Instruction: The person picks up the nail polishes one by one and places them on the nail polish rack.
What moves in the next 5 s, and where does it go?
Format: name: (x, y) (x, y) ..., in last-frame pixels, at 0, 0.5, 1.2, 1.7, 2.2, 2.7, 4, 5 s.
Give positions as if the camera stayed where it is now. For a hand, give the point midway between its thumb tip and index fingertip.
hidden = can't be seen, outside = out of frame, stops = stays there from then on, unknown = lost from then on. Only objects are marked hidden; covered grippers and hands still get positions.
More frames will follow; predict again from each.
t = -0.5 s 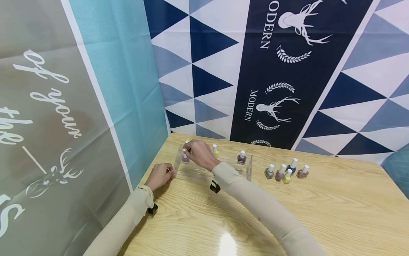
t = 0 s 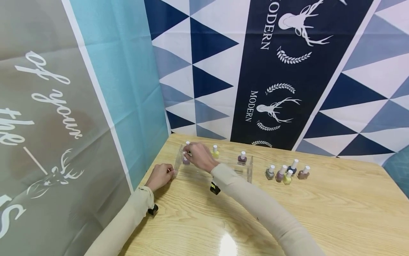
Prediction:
right hand: (190, 153) (189, 154) (197, 152) (218, 151) (241, 154) (268, 159) (299, 173) (297, 174)

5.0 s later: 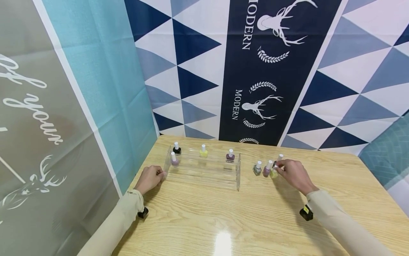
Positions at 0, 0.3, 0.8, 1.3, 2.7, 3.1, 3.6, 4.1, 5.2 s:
yellow nail polish bottle: (274, 172) (275, 173) (274, 173) (274, 174) (270, 174) (268, 174) (266, 172) (263, 171) (250, 168)
right hand: (282, 168) (283, 169) (283, 169) (284, 170) (280, 170) (277, 169) (275, 168) (271, 166) (258, 162)

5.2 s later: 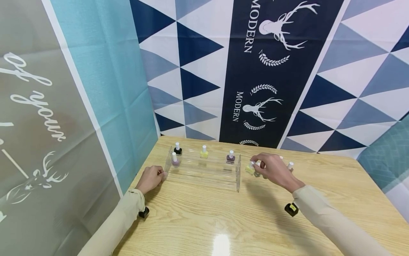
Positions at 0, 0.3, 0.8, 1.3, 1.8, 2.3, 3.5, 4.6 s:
yellow nail polish bottle: (251, 169) (246, 167) (240, 165) (235, 165) (230, 164) (225, 162) (214, 161) (202, 161)
right hand: (258, 163) (254, 162) (248, 160) (242, 159) (238, 158) (233, 157) (221, 156) (208, 157)

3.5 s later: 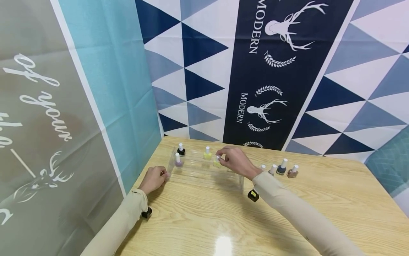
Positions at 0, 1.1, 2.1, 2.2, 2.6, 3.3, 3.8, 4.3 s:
yellow nail polish bottle: (217, 163) (205, 163) stops
right hand: (224, 158) (212, 158) (210, 161) (210, 161) (215, 158) (248, 155) (279, 156) (298, 161)

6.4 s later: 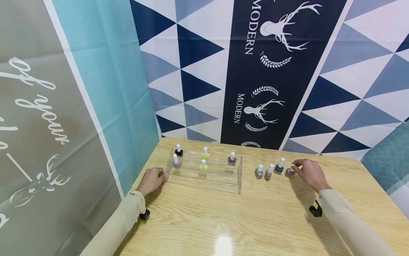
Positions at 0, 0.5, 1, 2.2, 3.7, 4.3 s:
brownish-pink nail polish bottle: (290, 171) (292, 171) (291, 171) (288, 174) (275, 174) (270, 173)
right hand: (300, 166) (301, 166) (301, 167) (297, 171) (285, 170) (279, 170)

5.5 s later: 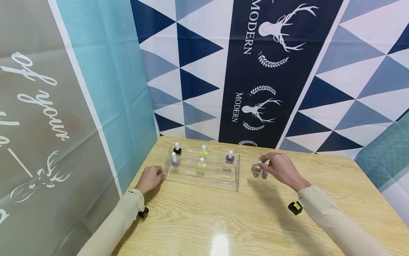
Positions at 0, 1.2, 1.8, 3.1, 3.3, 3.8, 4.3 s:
brownish-pink nail polish bottle: (257, 168) (247, 166) (242, 165) (234, 166) (233, 165) stops
right hand: (265, 164) (255, 163) (250, 162) (242, 162) (241, 162) (239, 163) (237, 164)

